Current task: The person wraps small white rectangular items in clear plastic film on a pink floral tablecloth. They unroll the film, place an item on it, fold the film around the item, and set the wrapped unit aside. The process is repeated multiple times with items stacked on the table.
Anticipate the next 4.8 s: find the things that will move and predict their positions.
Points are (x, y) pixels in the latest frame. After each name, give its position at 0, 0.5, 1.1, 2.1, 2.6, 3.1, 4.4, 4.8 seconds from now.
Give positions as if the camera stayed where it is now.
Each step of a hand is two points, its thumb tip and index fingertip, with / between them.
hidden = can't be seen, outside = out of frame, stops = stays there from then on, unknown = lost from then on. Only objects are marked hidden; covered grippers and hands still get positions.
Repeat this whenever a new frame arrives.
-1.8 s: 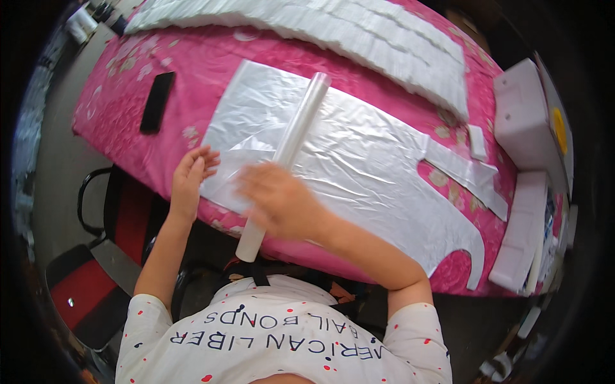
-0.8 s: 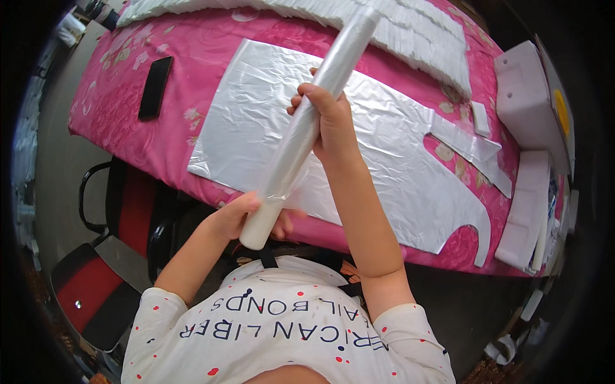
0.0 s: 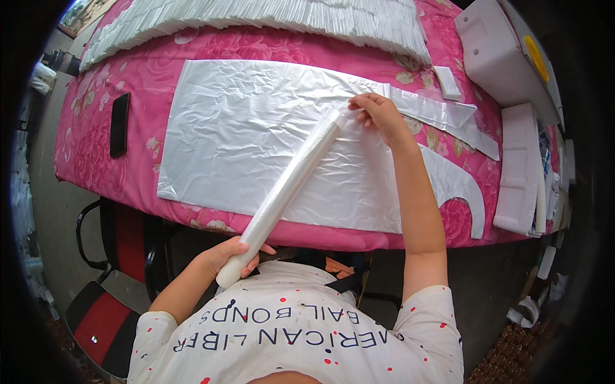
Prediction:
cream plastic tube: (284, 194) (283, 194) (281, 194) (299, 192) (317, 156) (329, 151) (336, 97) (336, 97)
translucent white plastic apron: (297, 176) (296, 175) (294, 174) (321, 144) (319, 138) (311, 157) (311, 167) (312, 169)
left hand: (247, 247)/(271, 253) (242, 244)/(271, 253) (243, 245)/(273, 251) (260, 201)/(268, 173) (297, 250)/(314, 205) (302, 256)/(314, 216) (283, 241)/(300, 227) (286, 233)/(305, 215)
right hand: (357, 97)/(351, 102) (335, 118)/(338, 123) (332, 114)/(333, 122) (354, 73)/(352, 75) (345, 74)/(352, 66) (334, 166)/(334, 135) (334, 173)/(314, 152) (322, 203)/(310, 186)

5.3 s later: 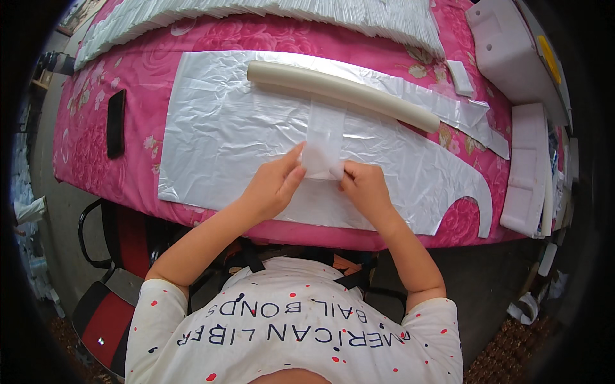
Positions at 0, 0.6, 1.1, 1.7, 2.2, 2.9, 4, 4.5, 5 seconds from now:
translucent white plastic apron: (324, 149) (327, 137) (329, 141) (320, 158) (318, 156) (323, 160) (291, 249) (300, 242) (361, 172)
left hand: (302, 179)/(303, 149) (318, 189)/(322, 151) (306, 175)/(321, 154) (299, 189)/(306, 159) (307, 172)/(283, 128) (339, 190)/(326, 134) (280, 245)/(301, 233) (292, 241)/(306, 232) (300, 239)/(313, 212)
right hand: (336, 172)/(334, 172) (336, 165)/(344, 137) (343, 160)/(331, 141) (335, 178)/(333, 174) (330, 164)/(335, 173) (330, 168)/(335, 174) (309, 241)/(302, 225) (317, 237)/(315, 228) (383, 165)/(384, 164)

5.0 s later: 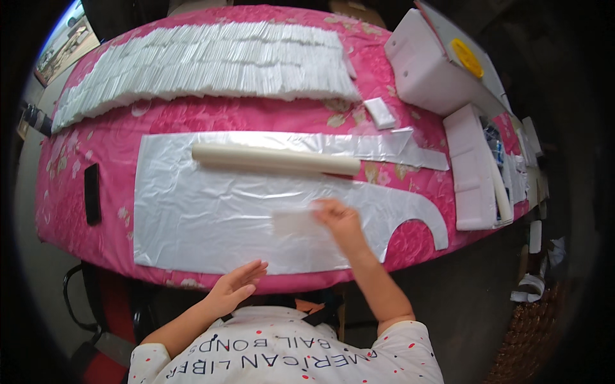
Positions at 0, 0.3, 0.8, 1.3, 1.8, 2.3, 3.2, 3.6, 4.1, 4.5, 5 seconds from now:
cream plastic tube: (276, 159) (276, 159) (276, 159) (276, 159) (276, 159) (276, 159) (283, 150) (290, 211) (308, 217) stops
translucent white plastic apron: (296, 222) (390, 93) (383, 113) stops
translucent white plastic apron: (264, 204) (264, 204) (264, 204) (264, 204) (264, 204) (264, 204) (264, 204) (264, 204) (311, 205) (320, 209) (257, 204)
left hand: (254, 286)/(262, 262) (259, 285)/(268, 263) (269, 295)/(280, 274) (277, 313)/(285, 294) (289, 332)/(295, 312) (298, 358)/(305, 335) (261, 313)/(267, 290) (301, 251)/(297, 211) (323, 257)/(322, 225) (324, 254)/(324, 222) (206, 225)/(209, 223)
right hand: (315, 212)/(315, 211) (397, 98)/(400, 95) (298, 223)/(282, 194) outside outside outside (312, 168)/(311, 144) (308, 259)/(309, 231) (432, 219)/(435, 211) (398, 224)/(400, 223) (302, 288)/(303, 268)

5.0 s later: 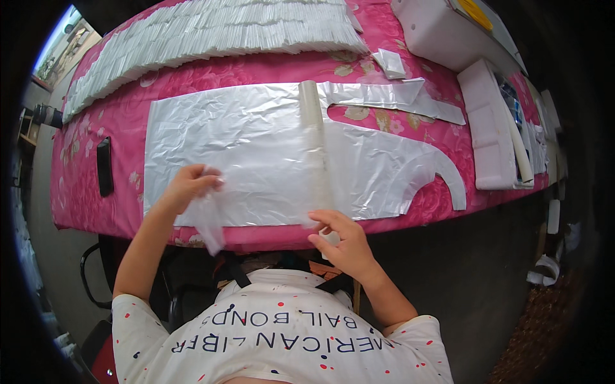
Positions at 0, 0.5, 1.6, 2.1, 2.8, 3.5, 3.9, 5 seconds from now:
cream plastic tube: (318, 163) (315, 166) (318, 166) (315, 165) (319, 168) (319, 168) (319, 168) (301, 168)
translucent white plastic apron: (269, 158) (258, 157) (258, 155) (250, 156) (261, 155) (257, 154) (247, 154) (272, 154)
left hand: (215, 179)/(219, 178) (185, 179)/(187, 173) (199, 167)/(194, 168) (291, 177)/(298, 151) (306, 183)/(306, 152) (303, 183)/(304, 152) (306, 180)/(307, 152) (254, 104)/(251, 88)
right hand: (312, 238)/(312, 216) (315, 244)/(333, 244) (469, 178)/(469, 176) (311, 248)/(327, 246) (322, 99)/(317, 115) (472, 79)/(465, 68) (176, 144)/(175, 129) (290, 193)/(277, 154)

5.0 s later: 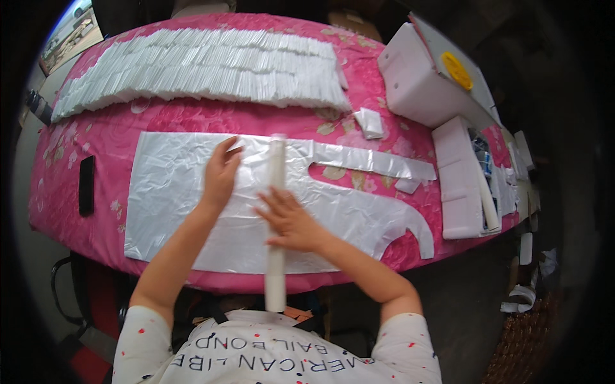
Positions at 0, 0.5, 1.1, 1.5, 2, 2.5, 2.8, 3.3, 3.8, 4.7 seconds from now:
cream plastic tube: (277, 221) (170, 211) (146, 210) (208, 183) (221, 256) (221, 256) (222, 258) (256, 278) (254, 233) (342, 178)
translucent white plastic apron: (250, 204) (162, 198) (145, 190) (202, 172) (228, 239) (227, 236) (234, 229) (282, 197) (251, 197) (249, 213)
left hand: (238, 155)/(236, 139) (149, 266)/(141, 249) (143, 286)/(168, 264) (183, 247)/(198, 242) (197, 303)/(220, 309) (196, 303)/(219, 307) (196, 313)/(216, 310) (195, 309)/(202, 287) (243, 288)/(251, 254) (251, 297)/(257, 263)
right hand: (265, 244)/(255, 206) (176, 234)/(162, 210) (130, 195)/(136, 184) (177, 193)/(191, 172) (285, 143)/(286, 143) (253, 178)/(254, 183) (274, 165)/(275, 169) (323, 134)/(322, 135) (279, 140)/(279, 142) (339, 189)/(344, 167)

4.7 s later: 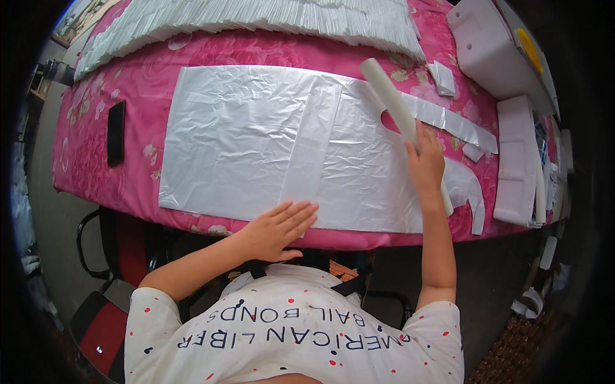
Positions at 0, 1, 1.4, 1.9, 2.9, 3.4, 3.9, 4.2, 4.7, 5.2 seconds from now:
cream plastic tube: (414, 132) (333, 111) stops
translucent white plastic apron: (309, 158) (307, 181) (310, 184) (317, 148) (313, 175) (313, 165) (322, 165) (324, 166) (278, 243) (440, 91)
left hand: (301, 252)/(313, 214) (285, 245)/(303, 230) (287, 222)/(303, 195) (312, 203)/(315, 163) (289, 207)/(309, 190) (300, 171)/(290, 141) (334, 197)/(322, 144) (335, 202)/(320, 144) (274, 256)/(290, 237) (290, 236)/(287, 192)
right hand: (409, 143)/(418, 120) (332, 185)/(311, 166) (322, 208)/(312, 194) (323, 170)/(325, 180) (328, 194)/(318, 184) (325, 172)/(327, 179) (326, 169)/(327, 180) (332, 181)/(342, 183) (311, 260)/(304, 218) (446, 105)/(454, 100)

